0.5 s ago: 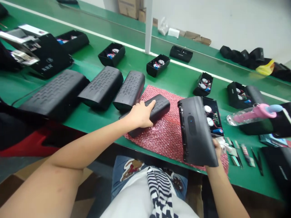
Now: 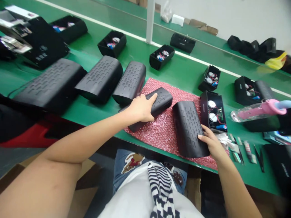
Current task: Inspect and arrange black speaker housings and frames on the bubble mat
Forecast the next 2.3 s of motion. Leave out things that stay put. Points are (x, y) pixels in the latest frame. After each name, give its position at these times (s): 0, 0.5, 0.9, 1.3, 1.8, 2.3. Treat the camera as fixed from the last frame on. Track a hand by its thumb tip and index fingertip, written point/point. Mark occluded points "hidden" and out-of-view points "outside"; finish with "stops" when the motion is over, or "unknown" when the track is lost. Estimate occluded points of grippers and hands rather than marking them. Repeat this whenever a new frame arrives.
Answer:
black textured speaker housing: (190, 129) (190, 123) (197, 127) stops
right hand: (198, 134)/(198, 125) (181, 136)/(197, 119) (196, 134)/(207, 121) (197, 131)/(204, 123) (194, 124)/(205, 123) (193, 123)/(204, 122)

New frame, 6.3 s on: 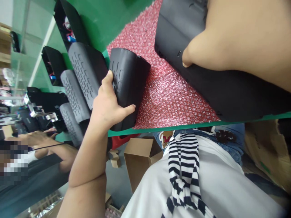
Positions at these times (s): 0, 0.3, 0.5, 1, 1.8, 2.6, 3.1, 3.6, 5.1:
black textured speaker housing: hidden (201, 61) (202, 70) (184, 90) hidden hidden hidden hidden hidden
black textured speaker housing: (127, 88) (131, 87) (131, 89) (129, 85) (129, 85) (129, 85) (129, 85) (129, 85) (134, 88)
open black speaker frame with drivers: outside outside outside outside outside outside outside outside (179, 18)
left hand: (135, 107)/(110, 71) (138, 108)/(116, 72) (139, 104)/(115, 73) (180, 90)/(183, 76) (178, 160)/(190, 59) unknown

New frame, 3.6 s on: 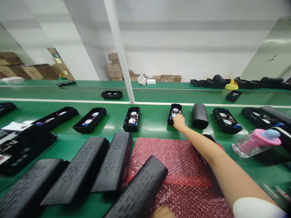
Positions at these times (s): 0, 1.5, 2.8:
black textured speaker housing: (139, 191) (151, 188) (154, 185)
open black speaker frame with drivers: (175, 114) (191, 164) (191, 164)
left hand: outside/(193, 214) (148, 191)/(149, 167) (142, 181)/(155, 172)
right hand: (171, 123)/(172, 120) (173, 207)/(166, 178) (159, 197)/(159, 161)

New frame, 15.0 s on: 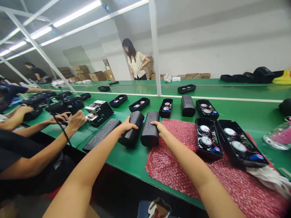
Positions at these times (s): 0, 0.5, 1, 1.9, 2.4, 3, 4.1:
black textured speaker housing: (151, 128) (185, 131) (185, 133) (184, 136) stops
black textured speaker housing: (132, 128) (165, 130) (166, 133) stops
left hand: (139, 127)/(131, 117) (166, 130)/(163, 123) (166, 130)/(164, 126) (166, 129)/(163, 124) stops
right hand: (153, 120)/(152, 122) (180, 129)/(190, 123) unknown

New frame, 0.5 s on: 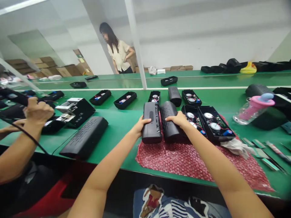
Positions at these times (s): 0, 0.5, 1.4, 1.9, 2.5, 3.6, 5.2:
left hand: (152, 121)/(149, 115) (153, 122)/(151, 119) (153, 121)/(150, 117) (153, 120)/(150, 117) (153, 121)/(150, 117) (153, 121)/(150, 117) (153, 118)/(148, 109)

